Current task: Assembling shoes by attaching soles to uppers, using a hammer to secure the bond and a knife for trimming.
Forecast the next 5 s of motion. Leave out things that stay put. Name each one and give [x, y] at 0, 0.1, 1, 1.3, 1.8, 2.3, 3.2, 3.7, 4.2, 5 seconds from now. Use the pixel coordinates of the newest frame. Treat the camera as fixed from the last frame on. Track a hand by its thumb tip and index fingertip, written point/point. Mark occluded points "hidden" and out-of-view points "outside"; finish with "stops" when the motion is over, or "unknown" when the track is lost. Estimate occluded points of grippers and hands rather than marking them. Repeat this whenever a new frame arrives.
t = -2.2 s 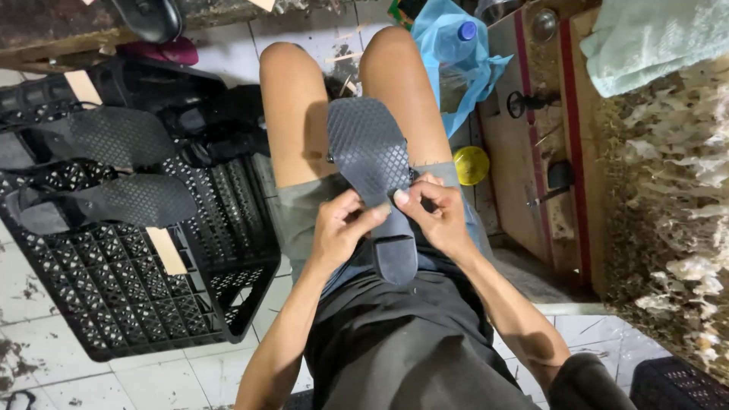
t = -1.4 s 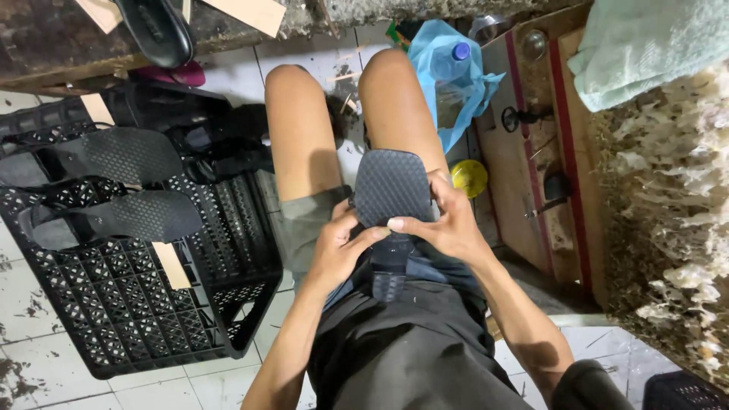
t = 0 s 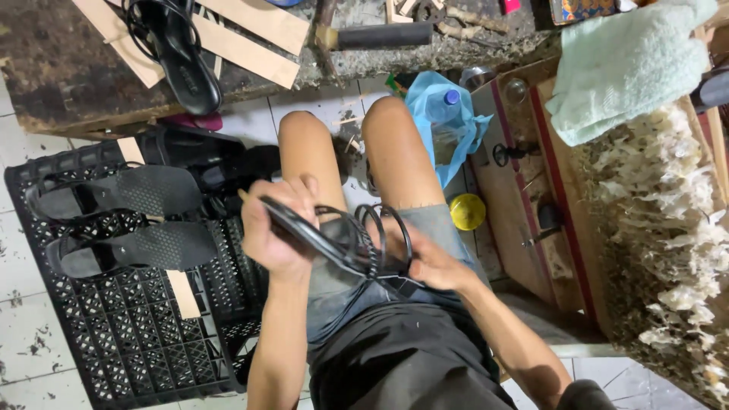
black strappy sandal with attached heeled sole: [336, 241] [337, 242] [361, 191] [362, 176] [337, 178] [331, 130] [92, 38] [98, 49] [98, 49] hidden
left hand: [246, 196]/[286, 216] [247, 186]/[293, 209] [329, 162]/[319, 164] [318, 149]/[341, 130] [284, 153]/[299, 131] [348, 198]/[341, 181] [115, 65]/[93, 82] [200, 130]/[151, 124] [410, 167]/[407, 129] outside
right hand: [414, 274]/[360, 237] [402, 302]/[362, 259] [418, 206]/[411, 235] [405, 208]/[406, 229] [382, 207]/[386, 228] [353, 211]/[359, 180] [334, 220]/[326, 209] [326, 213]/[316, 193] [419, 190]/[409, 162] outside

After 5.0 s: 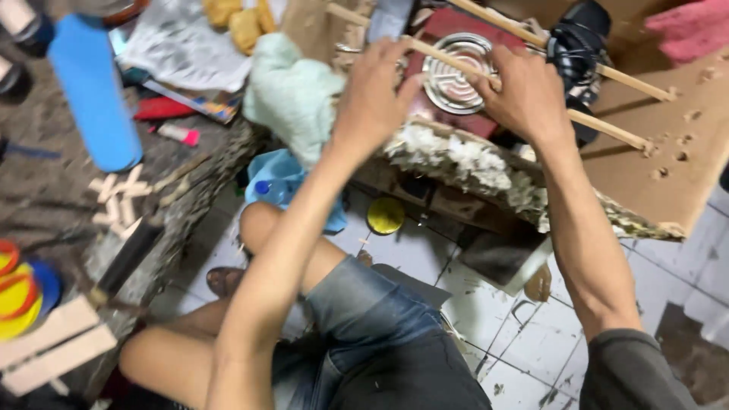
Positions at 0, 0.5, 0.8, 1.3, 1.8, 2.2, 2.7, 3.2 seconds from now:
black sandal upper with pink underside: [576, 51] [553, 22] [522, 17] [505, 35] [511, 34] [502, 32] stops
black rubber outsole: [391, 17] outside [432, 3] [439, 3] [438, 9] stops
left hand: [423, 77]/[413, 40] [392, 46]/[400, 23] [425, 71]/[427, 41] [433, 72]/[427, 37] [430, 78]/[433, 22] [426, 78]/[431, 21] [423, 80]/[429, 24] [411, 80]/[430, 24]
right hand: [470, 84]/[480, 53] [492, 104]/[539, 72] [455, 81]/[506, 54] [522, 30]/[531, 1] [516, 25]/[507, 25] [513, 20]/[506, 36] stops

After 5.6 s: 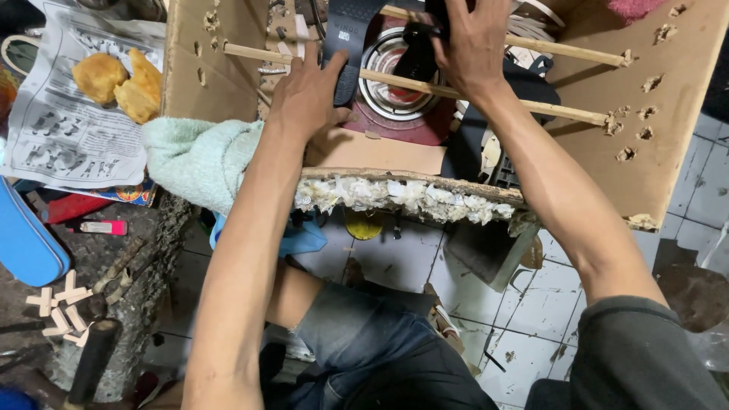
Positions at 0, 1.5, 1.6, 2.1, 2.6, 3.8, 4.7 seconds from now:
black sandal upper with pink underside: [424, 40] [437, 27] [436, 26] hidden hidden outside outside
hammer with black grip: [91, 370] [91, 370] [91, 370] [91, 370] [91, 370] [91, 370] [250, 356]
left hand: [347, 116]/[348, 58] [352, 117]/[348, 53] [352, 117]/[348, 53] [356, 120]/[349, 48] [328, 160]/[335, 123] outside outside

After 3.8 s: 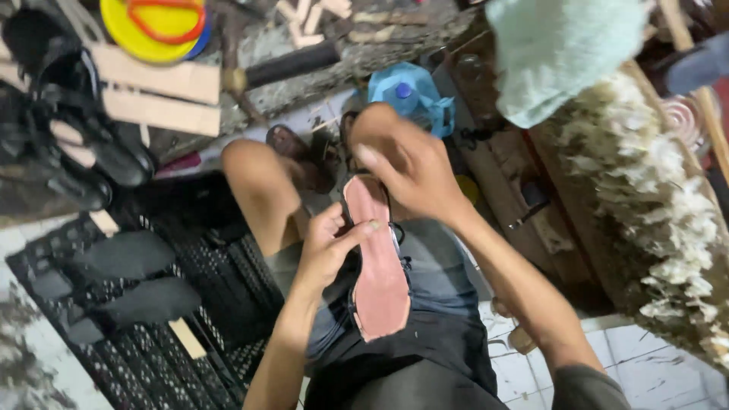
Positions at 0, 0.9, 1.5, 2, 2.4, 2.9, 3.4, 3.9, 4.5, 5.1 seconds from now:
black sandal upper with pink underside: [376, 260] [326, 247] [353, 241] [350, 242] [351, 243] [309, 222] [320, 227] stops
hammer with black grip: [276, 68] [396, 193] [429, 177] [436, 211] [418, 230] [448, 195] [431, 211] [446, 235] [456, 234] [442, 265]
left hand: [368, 229]/[359, 225] [343, 205]/[340, 203] [347, 212]/[342, 212] [350, 213]/[344, 208] [347, 214]/[340, 206] [292, 237]/[279, 230] [300, 243]/[288, 238] stops
right hand: [358, 152]/[360, 129] [373, 206]/[388, 189] [393, 189]/[392, 227] [402, 216]/[401, 259] [401, 240]/[407, 245] [422, 202]/[409, 215] [416, 214]/[413, 242] [440, 235]/[421, 250] [443, 236]/[426, 254] [418, 261]/[410, 293]

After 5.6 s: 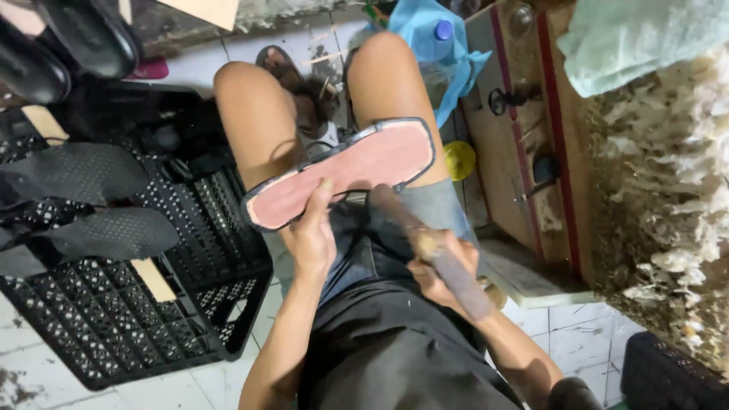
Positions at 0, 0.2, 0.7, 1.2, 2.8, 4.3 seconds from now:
black sandal upper with pink underside: [342, 172] [348, 169] [325, 171] [321, 192] [338, 160] [331, 170]
hammer with black grip: [435, 253] [425, 204] [398, 67] outside stops
left hand: [324, 181]/[303, 172] [336, 189]/[313, 179] [307, 184]/[289, 176] [296, 198]/[289, 190] [263, 165]/[244, 151] [262, 190]/[241, 174]
right hand: [409, 253]/[415, 250] [412, 208]/[416, 223] [367, 80]/[377, 34] [310, 37]/[313, 8] unknown

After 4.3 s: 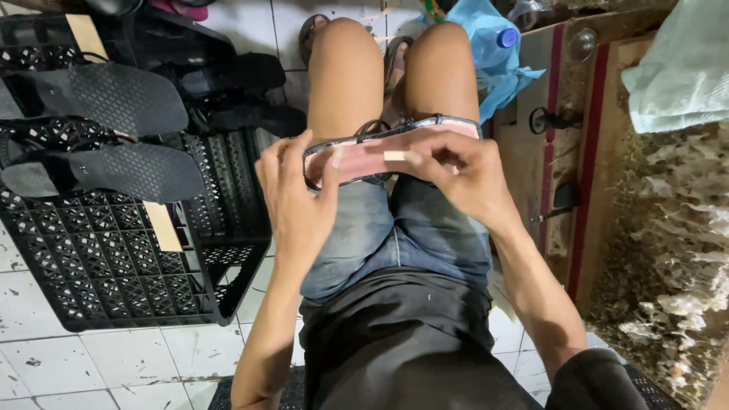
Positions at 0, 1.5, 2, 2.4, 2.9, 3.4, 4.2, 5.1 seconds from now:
black sandal upper with pink underside: [387, 153] [387, 155] [397, 142] [408, 136] stops
small beige strip: [395, 156] [361, 156] [371, 140] [376, 132] stops
left hand: [333, 156]/[316, 135] [355, 155]/[324, 150] [360, 140]/[329, 137] [384, 77]/[363, 67] outside outside outside outside
right hand: [411, 155]/[412, 147] [374, 155]/[378, 135] unknown

